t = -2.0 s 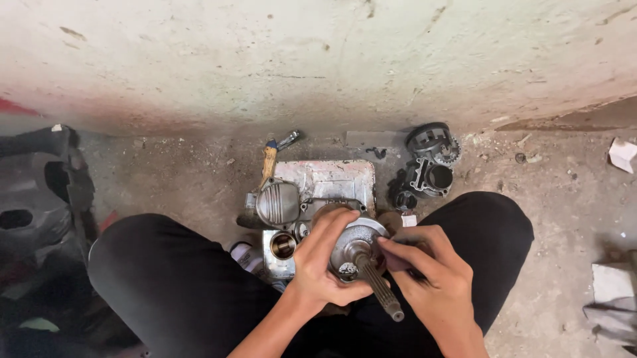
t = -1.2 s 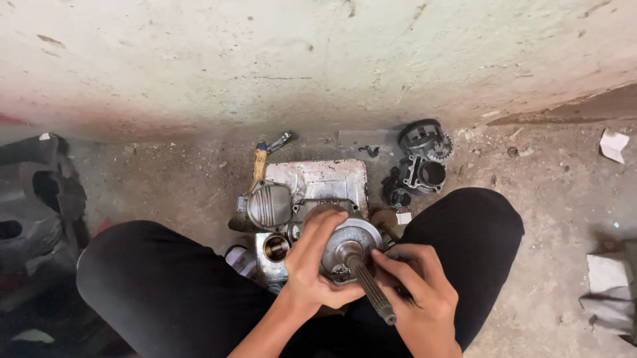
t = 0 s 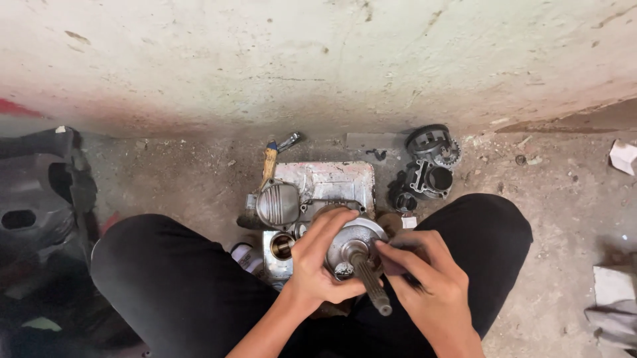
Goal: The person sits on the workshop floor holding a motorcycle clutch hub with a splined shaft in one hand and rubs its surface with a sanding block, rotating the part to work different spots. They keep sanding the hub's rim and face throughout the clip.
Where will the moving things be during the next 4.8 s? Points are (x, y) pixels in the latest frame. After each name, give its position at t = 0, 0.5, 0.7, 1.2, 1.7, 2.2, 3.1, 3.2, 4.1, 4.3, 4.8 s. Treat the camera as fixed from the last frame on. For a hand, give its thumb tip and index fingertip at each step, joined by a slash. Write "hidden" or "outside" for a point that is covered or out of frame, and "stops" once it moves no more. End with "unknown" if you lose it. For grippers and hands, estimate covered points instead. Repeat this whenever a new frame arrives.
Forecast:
dark sanding block: (394, 261) (393, 258) (379, 246) (385, 253) (396, 271) (394, 275) (392, 255) (381, 246) (381, 250) (396, 261) (391, 250)
right hand: (385, 266)/(382, 241) (388, 266)/(380, 239) (380, 260)/(367, 230) (380, 258)/(370, 234) (382, 274)/(381, 252) (378, 277)/(380, 254) (389, 264)/(382, 237) (373, 257)/(367, 228) (374, 260)/(368, 232) (388, 264)/(383, 243) (385, 252)/(380, 230)

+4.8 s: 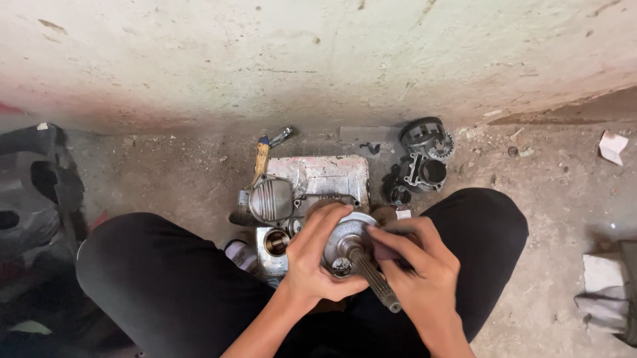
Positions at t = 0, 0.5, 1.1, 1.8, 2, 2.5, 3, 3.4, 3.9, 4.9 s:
dark sanding block: (386, 247) (384, 248) (389, 253) (365, 239) (385, 243) (384, 240) (380, 246) (394, 253) (391, 254) (377, 244)
right hand: (381, 248)/(376, 226) (378, 256)/(372, 228) (382, 256)/(376, 233) (359, 253)/(348, 225) (385, 250)/(368, 226) (382, 253)/(366, 227) (379, 256)/(363, 229) (384, 258)/(377, 236) (382, 261)/(381, 235) (372, 253)/(365, 222)

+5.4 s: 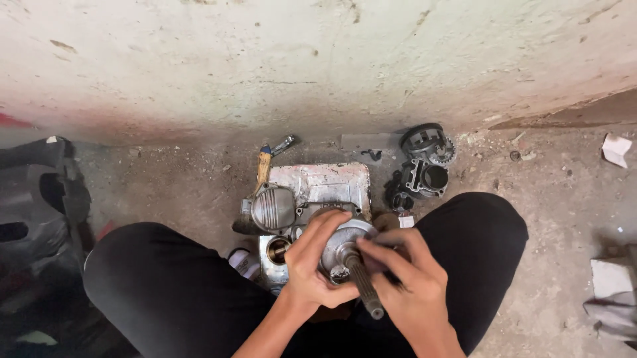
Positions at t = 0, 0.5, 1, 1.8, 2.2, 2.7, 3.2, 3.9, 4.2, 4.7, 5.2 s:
right hand: (373, 267)/(364, 240) (377, 273)/(371, 251) (379, 271)/(372, 249) (377, 264)/(373, 244) (371, 274)/(371, 243) (368, 267)/(366, 242) (373, 270)/(374, 242) (367, 266)/(374, 242) (368, 272)/(372, 246) (364, 268)/(358, 239) (374, 272)/(358, 244)

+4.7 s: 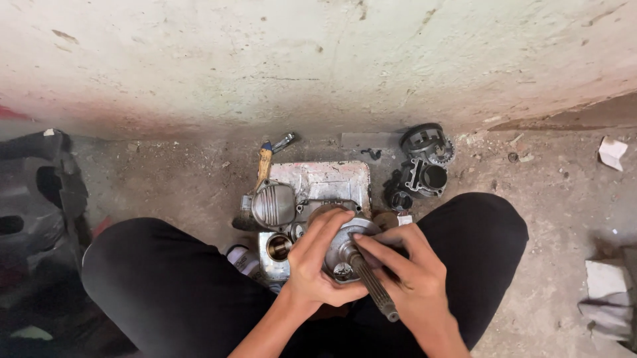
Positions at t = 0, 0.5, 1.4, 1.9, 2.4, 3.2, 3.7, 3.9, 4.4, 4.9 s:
dark sanding block: (373, 254) (380, 259) (384, 259) (377, 256) (372, 257) (375, 262) (379, 272) (377, 265) (380, 268) (369, 266)
right hand: (367, 265)/(362, 235) (377, 268)/(362, 240) (377, 265)/(366, 242) (369, 259)/(359, 236) (372, 264)/(360, 235) (366, 272)/(366, 239) (371, 279)/(368, 252) (367, 271)/(365, 244) (380, 279)/(381, 248) (373, 279)/(366, 246)

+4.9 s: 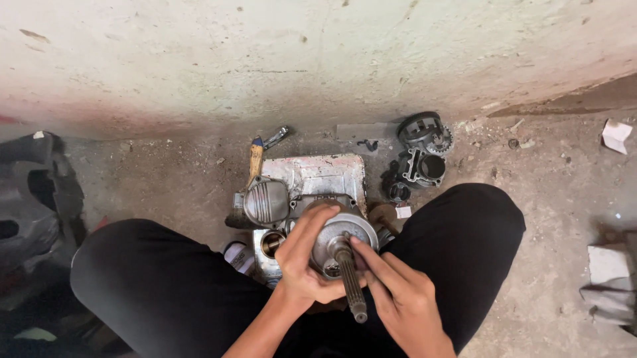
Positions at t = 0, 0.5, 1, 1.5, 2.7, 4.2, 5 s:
dark sanding block: (362, 261) (362, 266) (365, 267) (358, 258) (371, 277) (379, 269) (375, 265)
right hand: (367, 273)/(358, 240) (368, 279)/(359, 243) (370, 277)/(361, 244) (360, 268)/(351, 235) (354, 287)/(352, 238) (366, 272)/(353, 235) (359, 270)/(350, 232)

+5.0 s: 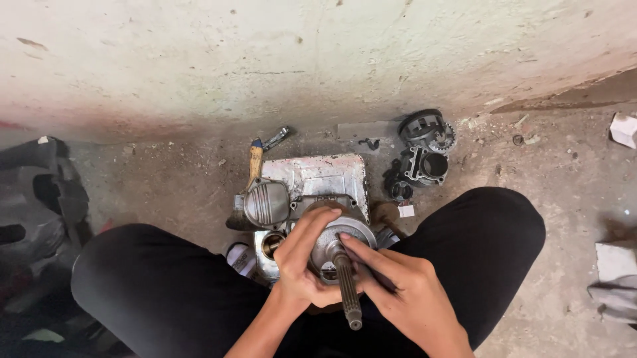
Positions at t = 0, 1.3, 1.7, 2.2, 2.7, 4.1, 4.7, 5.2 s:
dark sanding block: (372, 271) (386, 259) (386, 260) (379, 261) (375, 270) (370, 265) (371, 277) (367, 264)
right hand: (356, 275)/(347, 237) (384, 262)/(403, 259) (371, 268)/(371, 245) (372, 270)/(368, 254) (365, 287)/(356, 255) (358, 290)/(342, 239) (358, 307)/(347, 247) (352, 288)/(340, 240)

